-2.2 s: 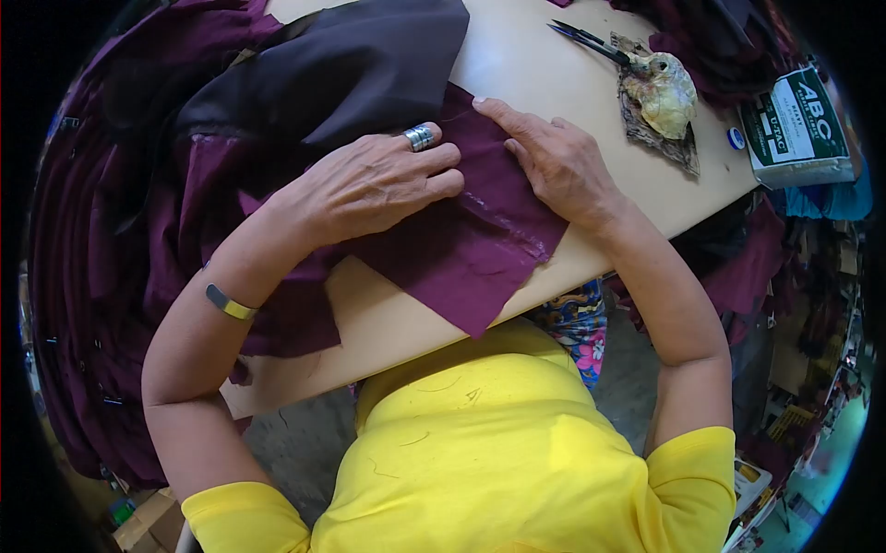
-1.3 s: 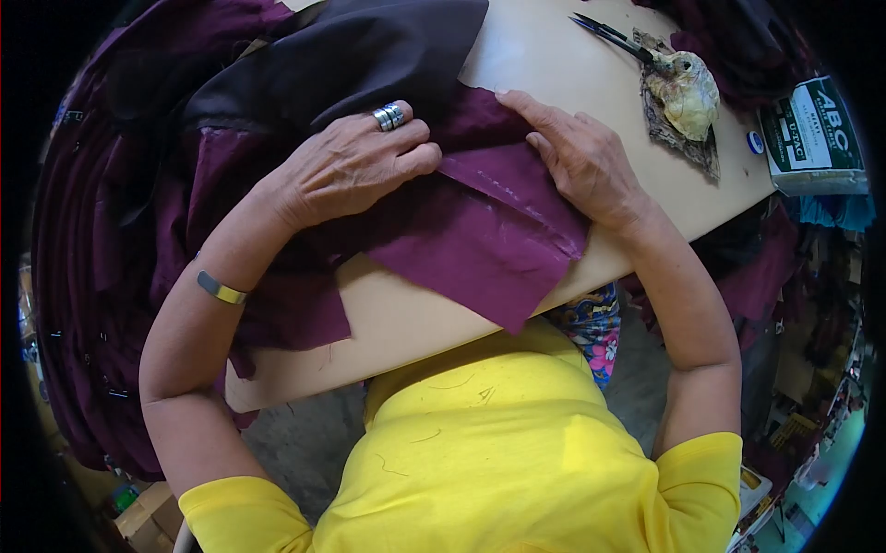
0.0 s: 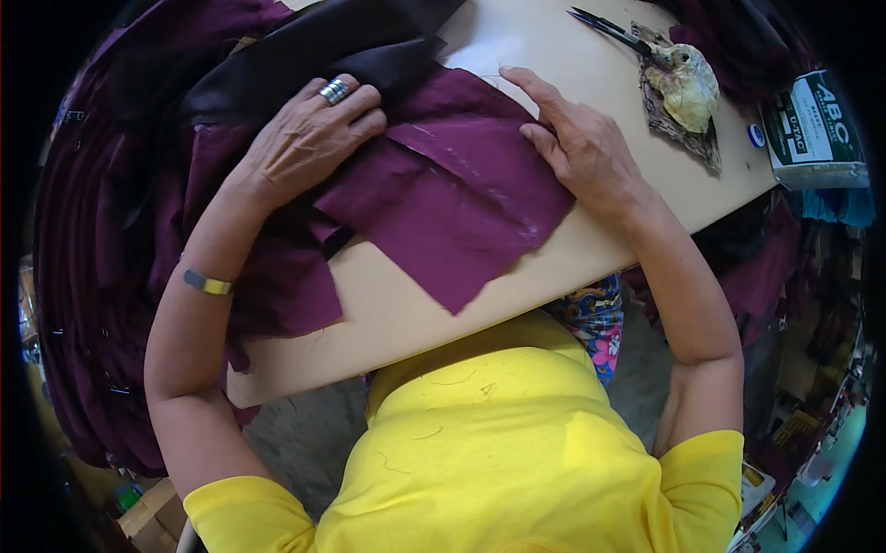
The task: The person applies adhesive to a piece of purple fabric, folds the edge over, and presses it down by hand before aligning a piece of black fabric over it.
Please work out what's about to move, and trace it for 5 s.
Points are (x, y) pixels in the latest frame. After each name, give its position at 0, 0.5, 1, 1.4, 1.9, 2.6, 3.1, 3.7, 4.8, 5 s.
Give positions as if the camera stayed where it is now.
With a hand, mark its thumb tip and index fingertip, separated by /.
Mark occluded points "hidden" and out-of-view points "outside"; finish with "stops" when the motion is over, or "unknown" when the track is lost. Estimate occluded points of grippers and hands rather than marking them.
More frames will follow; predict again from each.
purple fabric piece: (450, 187) (499, 149) (494, 141) (493, 137) (493, 162) (498, 174) (494, 167) (503, 172) (517, 198) (520, 203)
black fabric piece: (332, 53) (353, 71) stops
left hand: (350, 132)/(370, 121) (515, 240)/(535, 227) (536, 223)/(554, 220) (519, 226)/(559, 233) (526, 247)/(554, 225) (518, 271)/(554, 251) (510, 268)/(567, 241) (509, 273)/(563, 249) (488, 225)/(503, 186) (483, 234)/(508, 195)
right hand: (530, 129)/(507, 74) (565, 158)/(550, 91) (570, 155)/(553, 98) (566, 155)/(550, 100) (569, 153)/(553, 102) (570, 152)/(558, 103) (571, 152)/(556, 101) (574, 149)/(561, 97) (548, 117)/(520, 50) (548, 118)/(520, 52)

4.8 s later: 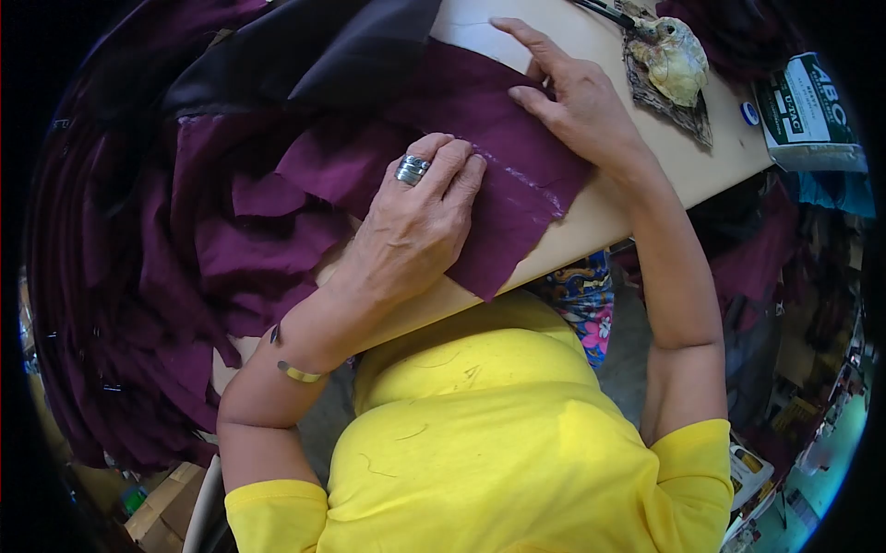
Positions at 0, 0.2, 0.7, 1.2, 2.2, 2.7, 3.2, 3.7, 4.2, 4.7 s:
purple fabric piece: (491, 173) (495, 179) (498, 187) (485, 184) (481, 183) (476, 183) (465, 177) (466, 183) (458, 181) (427, 189)
left hand: (461, 202)/(475, 161) (458, 211)/(481, 171) (455, 215)/(484, 172) (413, 199)/(469, 153) (395, 196)/(450, 148) (402, 189)/(449, 148) (378, 188)/(414, 153) (383, 184)/(435, 145) (363, 159)/(406, 125) (332, 110)/(346, 67)
right hand: (524, 90)/(490, 23) (524, 91)/(490, 25) (531, 183)/(509, 76) (486, 91)/(462, 21) (489, 100)/(470, 25) (538, 210)/(504, 86) (465, 64)/outside (466, 64)/outside (471, 67)/outside (440, 134)/(410, 131)

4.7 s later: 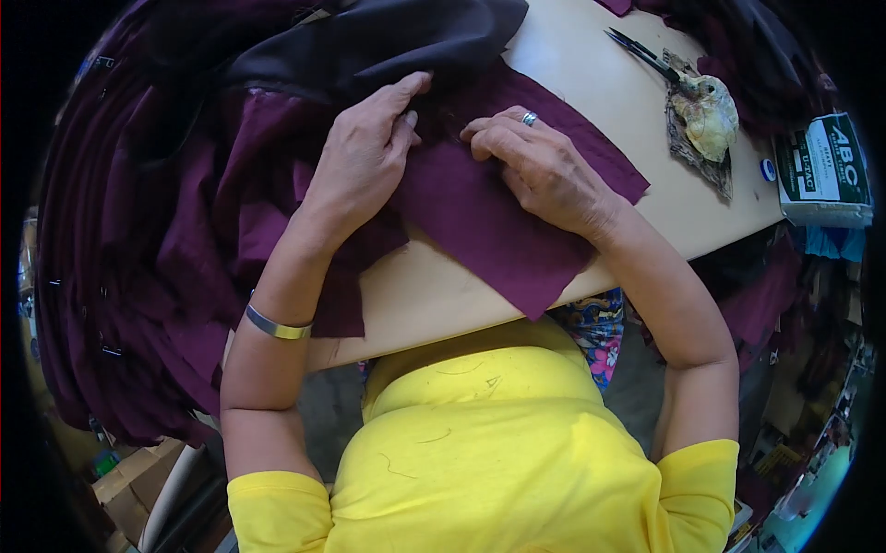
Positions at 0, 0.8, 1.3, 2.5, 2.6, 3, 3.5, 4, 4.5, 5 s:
purple fabric piece: (485, 207) (490, 209) (482, 210) (479, 208) (487, 206) (482, 208) (500, 207) stops
black fabric piece: (395, 48) (387, 49) (375, 52) (365, 49) (377, 51) (373, 52) (403, 43) (397, 46) (397, 43) (388, 34)
left hand: (406, 115)/(425, 76) (412, 126)/(408, 88) (417, 129)/(409, 86) (389, 120)/(402, 105) (405, 147)/(431, 134) (418, 122)/(445, 109) (414, 130)/(433, 124) (425, 135)/(437, 126) (403, 117)/(426, 108) (410, 113)/(430, 102)
right hand: (503, 158)/(479, 150) (473, 121)/(457, 74) (446, 90)/(444, 38) (476, 118)/(457, 78) (481, 113)/(466, 74) (490, 118)/(469, 90) (498, 117)/(482, 91) (500, 118)/(480, 84) (497, 116)/(482, 91) (493, 119)/(475, 91)

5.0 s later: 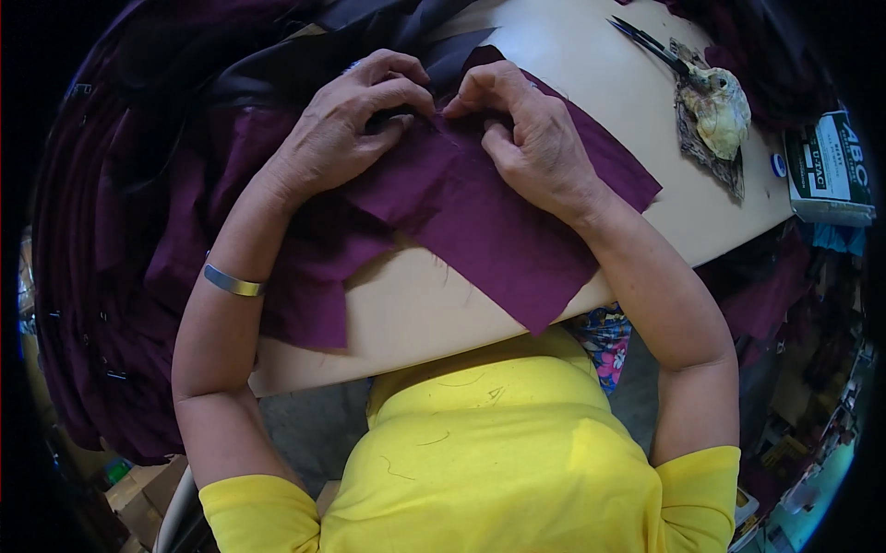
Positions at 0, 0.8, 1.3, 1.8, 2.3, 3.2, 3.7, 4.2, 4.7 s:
purple fabric piece: (501, 218) (501, 221) (500, 220) (493, 221) (494, 218) (490, 225) (488, 218) (486, 219) (505, 193)
black fabric piece: (367, 36) (368, 37) (365, 28) (361, 33) (360, 34) (366, 39) (381, 39) (384, 41) (387, 35)
black thread snips: (652, 46) (652, 46) (652, 46) (652, 46) (652, 46) (652, 46) (652, 46) (652, 46) (632, 32)
left hand: (400, 119)/(420, 106) (393, 112)/(437, 114) (377, 101)/(390, 86) (384, 113)/(387, 89) (385, 108)/(390, 86) (394, 112)/(393, 99) (380, 90)/(373, 78) (377, 91)/(373, 74) (366, 101)/(402, 79)
right hand: (489, 122)/(468, 93) (492, 123)/(470, 94) (482, 130)/(455, 104) (470, 143)/(430, 109) (462, 122)/(436, 73) (465, 134)/(418, 86) (475, 127)/(440, 81) (462, 130)/(429, 86) (653, 46)/(641, 17)

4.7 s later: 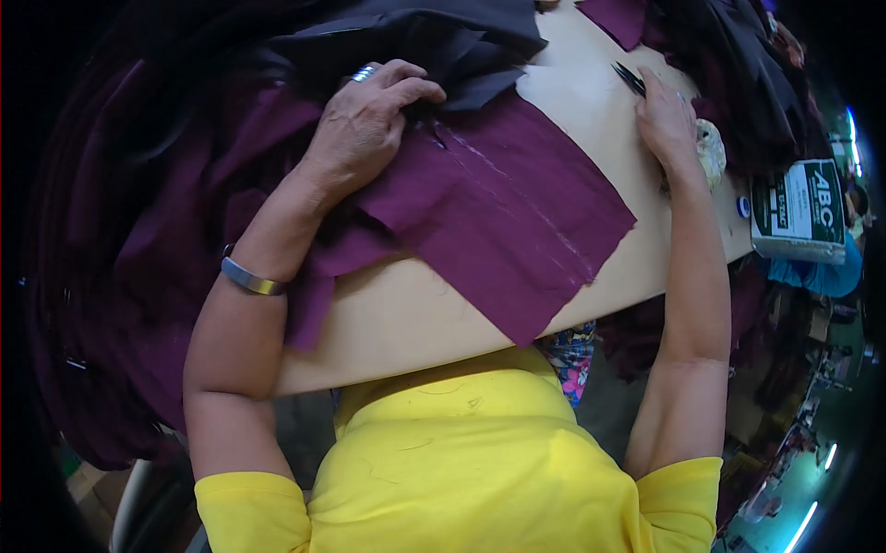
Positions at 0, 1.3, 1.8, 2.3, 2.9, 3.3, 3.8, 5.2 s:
purple fabric piece: (505, 214) (471, 230) (478, 226) (479, 233) (472, 233) (478, 229) (489, 233) (474, 240)
black thread snips: (633, 80) (453, 123) (490, 114) (619, 138) stops
left hand: (386, 105)/(426, 91) (405, 94)/(399, 87) (403, 97)/(396, 92) (415, 97)/(409, 90) (406, 91)/(408, 81) (403, 89)/(410, 74) (403, 131)/(423, 119) (410, 125)/(416, 109)
right hand: (649, 95)/(644, 68) (470, 144)/(463, 105) (499, 141)/(502, 101) (471, 145)/(458, 106) (466, 157)/(441, 108) (479, 144)/(462, 95) (491, 136)/(483, 93) (449, 148)/(452, 108)

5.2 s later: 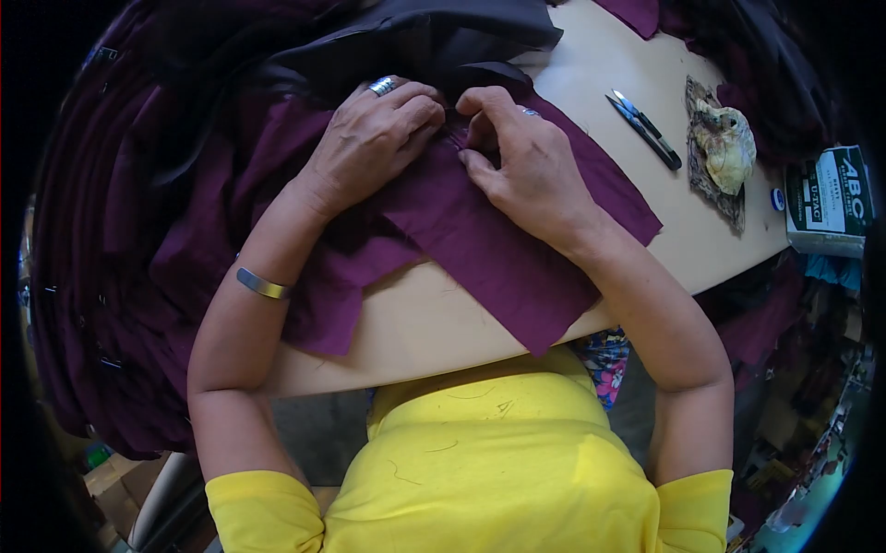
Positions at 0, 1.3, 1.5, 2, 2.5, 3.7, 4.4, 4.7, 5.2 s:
black fabric piece: (426, 44) (414, 49) (413, 50) (419, 47) (430, 44) (431, 54) (425, 63) (427, 64) (418, 57)
left hand: (428, 129)/(433, 113) (425, 142)/(443, 124) (416, 144)/(440, 131) (408, 114)/(398, 80) (403, 101)/(411, 77) (330, 137)/(372, 104) (415, 185)/(429, 170) (417, 187)/(424, 170) (422, 148)/(431, 122)
right hand: (468, 150)/(467, 109) (493, 136)/(472, 96) (495, 142)/(472, 100) (493, 154)/(460, 113) (496, 151)/(463, 120) (498, 153)/(462, 120) (496, 155)/(469, 123) (493, 159)/(460, 131) (506, 146)/(486, 104)

